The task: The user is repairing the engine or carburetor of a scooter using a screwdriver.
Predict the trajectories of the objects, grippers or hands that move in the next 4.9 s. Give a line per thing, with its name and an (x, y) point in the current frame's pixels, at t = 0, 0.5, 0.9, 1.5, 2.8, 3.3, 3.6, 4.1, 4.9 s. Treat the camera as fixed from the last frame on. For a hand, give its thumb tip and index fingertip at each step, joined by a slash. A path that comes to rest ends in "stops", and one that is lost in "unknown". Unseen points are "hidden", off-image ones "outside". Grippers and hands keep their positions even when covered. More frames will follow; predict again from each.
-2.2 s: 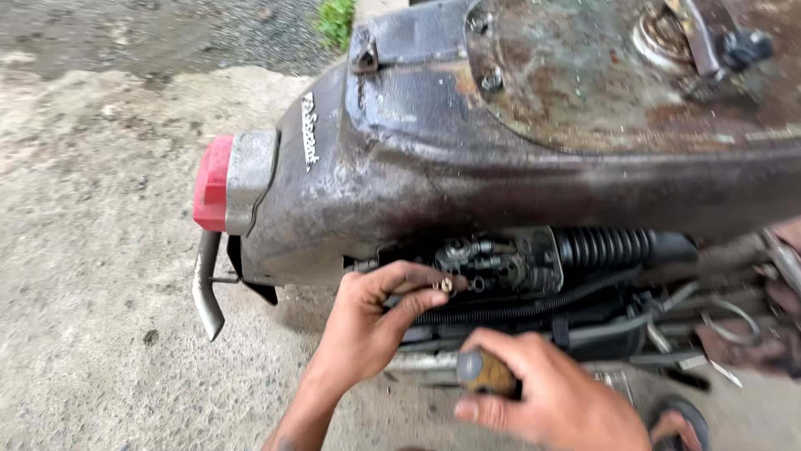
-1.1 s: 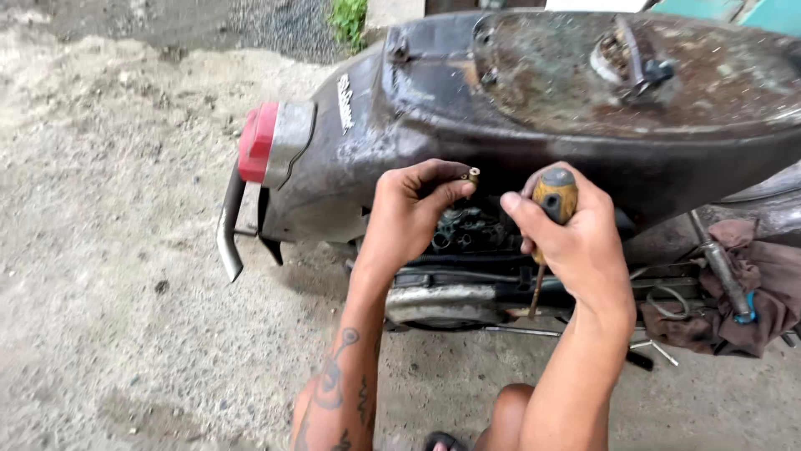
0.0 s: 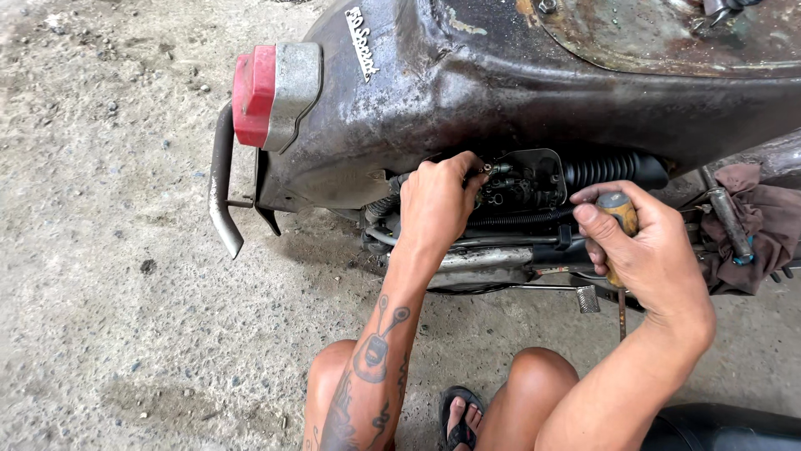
yellow-handled screwdriver: (617, 238) (620, 244) (615, 241) (594, 237) (609, 248) (614, 249) (634, 252) (623, 246) (525, 145)
left hand: (482, 176)/(476, 168) (474, 183)/(472, 174) (469, 183)/(472, 181) (476, 181)/(477, 171) (440, 192)/(470, 175) (438, 185)/(451, 184) (468, 186)/(464, 191) (456, 192)/(456, 197) (494, 183)/(508, 189)
right hand: (577, 208)/(574, 207) (583, 210)/(581, 206) (576, 213)/(573, 207) (554, 208)/(550, 200) (573, 212)/(568, 202) (577, 211)/(571, 206) (618, 199)/(610, 200) (604, 195)/(595, 197) (561, 69)/(548, 44)

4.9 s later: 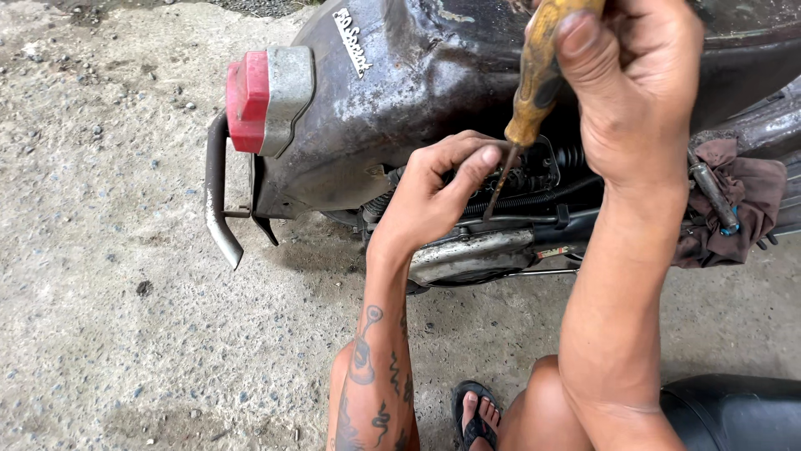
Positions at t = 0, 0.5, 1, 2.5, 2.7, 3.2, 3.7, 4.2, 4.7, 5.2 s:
yellow-handled screwdriver: (531, 110) outside outside (632, 317) (645, 307) (661, 294) (665, 297) (651, 299) (640, 308) (653, 314)
brown rag: (736, 207) (736, 207) (736, 207) (736, 207) (754, 228) (743, 227) (760, 226) stops
left hand: (499, 157)/(511, 163) (732, 308)/(710, 307) (726, 323)/(722, 335) (652, 281)/(658, 290) (672, 271)/(670, 278) (687, 258)/(691, 268) (700, 262)/(700, 272) (699, 265)/(696, 273) (694, 272)/(682, 268) (690, 286)/(686, 295)
right hand: (565, 28)/(545, 13) outside outside (673, 273)/(672, 275) (697, 276)/(694, 275) (702, 274)/(695, 277) (711, 278)/(712, 271) (716, 256)/(710, 257) (707, 258)/(698, 258) (728, 274)/(713, 275)

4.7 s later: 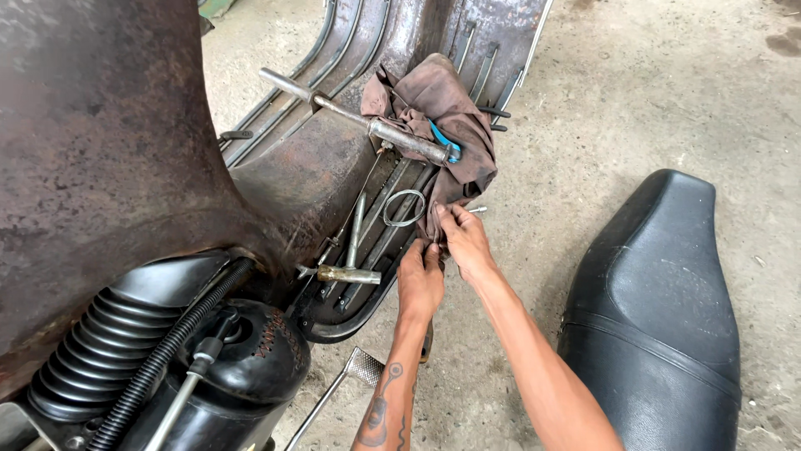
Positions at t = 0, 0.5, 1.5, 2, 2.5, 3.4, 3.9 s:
yellow-handled screwdriver: (428, 328) (433, 340) outside hidden outside (455, 418) (519, 412)
brown rag: (444, 135) (443, 142) (426, 172) stops
left hand: (434, 245)/(430, 241) (436, 274)/(445, 283) unknown
right hand: (440, 209)/(434, 216) (466, 210)/(461, 218) unknown

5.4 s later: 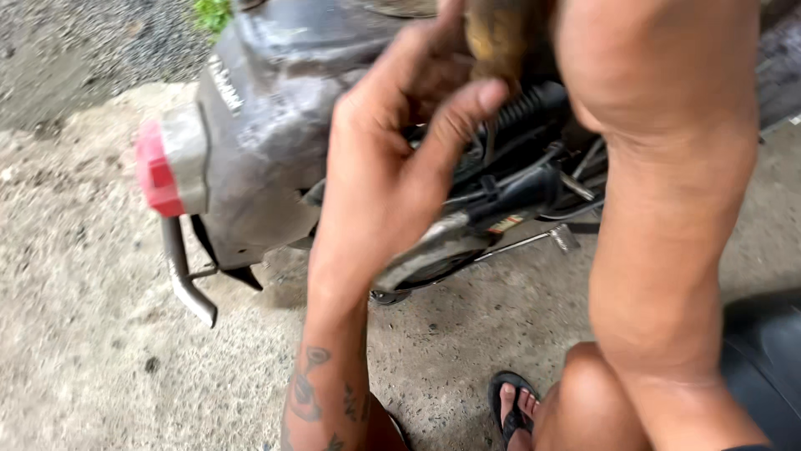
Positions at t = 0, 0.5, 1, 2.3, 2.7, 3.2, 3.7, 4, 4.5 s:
yellow-handled screwdriver: (496, 50) (316, 80) (320, 89) (326, 86) (337, 88) (312, 96) (336, 95) (335, 101) (343, 89)
left hand: (502, 101)/(485, 39) (323, 117)/(319, 105) (323, 120)/(332, 93) (345, 126)/(322, 76) (349, 121)/(325, 81) (342, 125)/(329, 112) (359, 128)/(349, 98) (340, 122)/(334, 86) (367, 120)/(340, 85)
right hand: outside (303, 87)/(289, 30) (309, 87)/(295, 33) (312, 66)/(324, 43) (317, 58)/(330, 38) (281, 92)/(270, 47) (306, 88)/(288, 59) (309, 77)/(279, 34) (303, 79)/(318, 34)

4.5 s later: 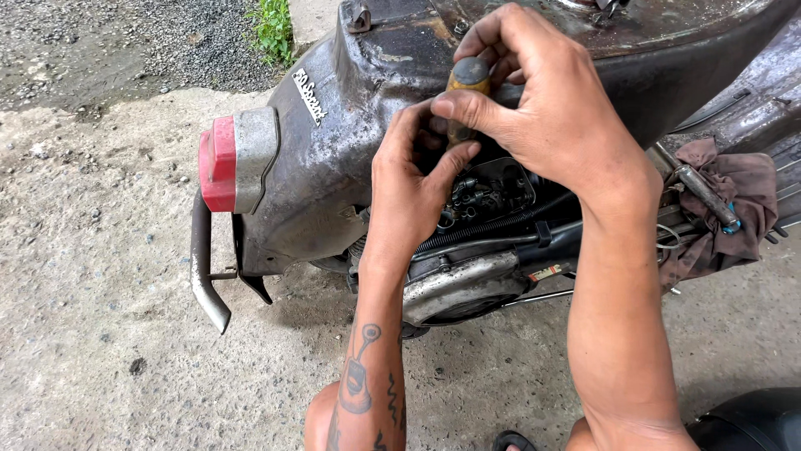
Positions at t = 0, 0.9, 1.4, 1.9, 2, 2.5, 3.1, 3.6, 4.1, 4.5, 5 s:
left hand: (472, 146)/(454, 110) (464, 145)/(452, 123) (467, 147)/(455, 126) (465, 146)/(458, 126) (469, 149)/(458, 131) (460, 147)/(454, 128) (465, 150)/(462, 137) (466, 154)/(459, 140) (463, 152)/(461, 139) (465, 156)/(460, 144) (472, 159)/(464, 145)
right hand: (440, 96)/(466, 59) (449, 96)/(444, 49) (440, 95)/(460, 61) (463, 87)/(449, 51) (450, 95)/(462, 64) (459, 92)/(450, 45) (453, 97)/(453, 46) (443, 95)/(459, 60) (455, 95)/(452, 55) (458, 101)/(444, 56) (436, 102)/(468, 64)

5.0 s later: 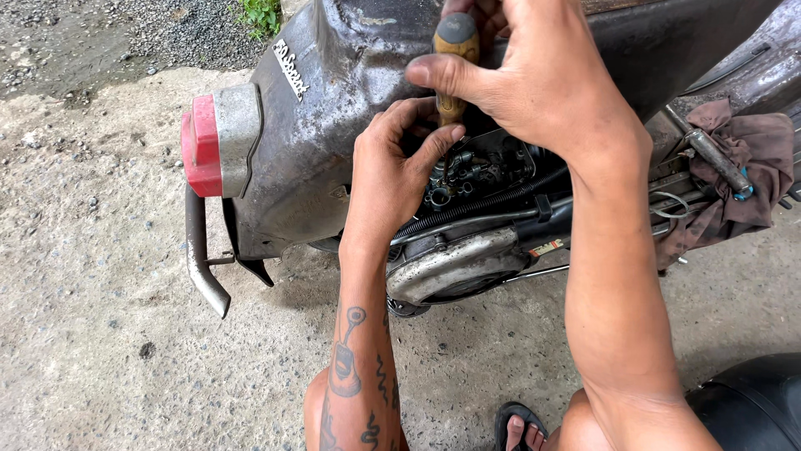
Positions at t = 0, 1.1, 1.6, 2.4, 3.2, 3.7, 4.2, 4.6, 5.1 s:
yellow-handled screwdriver: (453, 85) (434, 84) (437, 87) (427, 80) (421, 87) stops
left hand: (461, 130)/(453, 115) (451, 122)/(440, 116) (453, 124)/(427, 131) (453, 119)/(429, 114) (454, 120)/(413, 129) stops
right hand: (417, 67)/(450, 21) (424, 63)/(426, 38) (433, 68)/(421, 52) (427, 72)/(421, 30) (422, 84)/(412, 67) (426, 82)/(417, 65) (424, 83)/(413, 67) (424, 83)/(412, 64) (425, 84)/(412, 59)

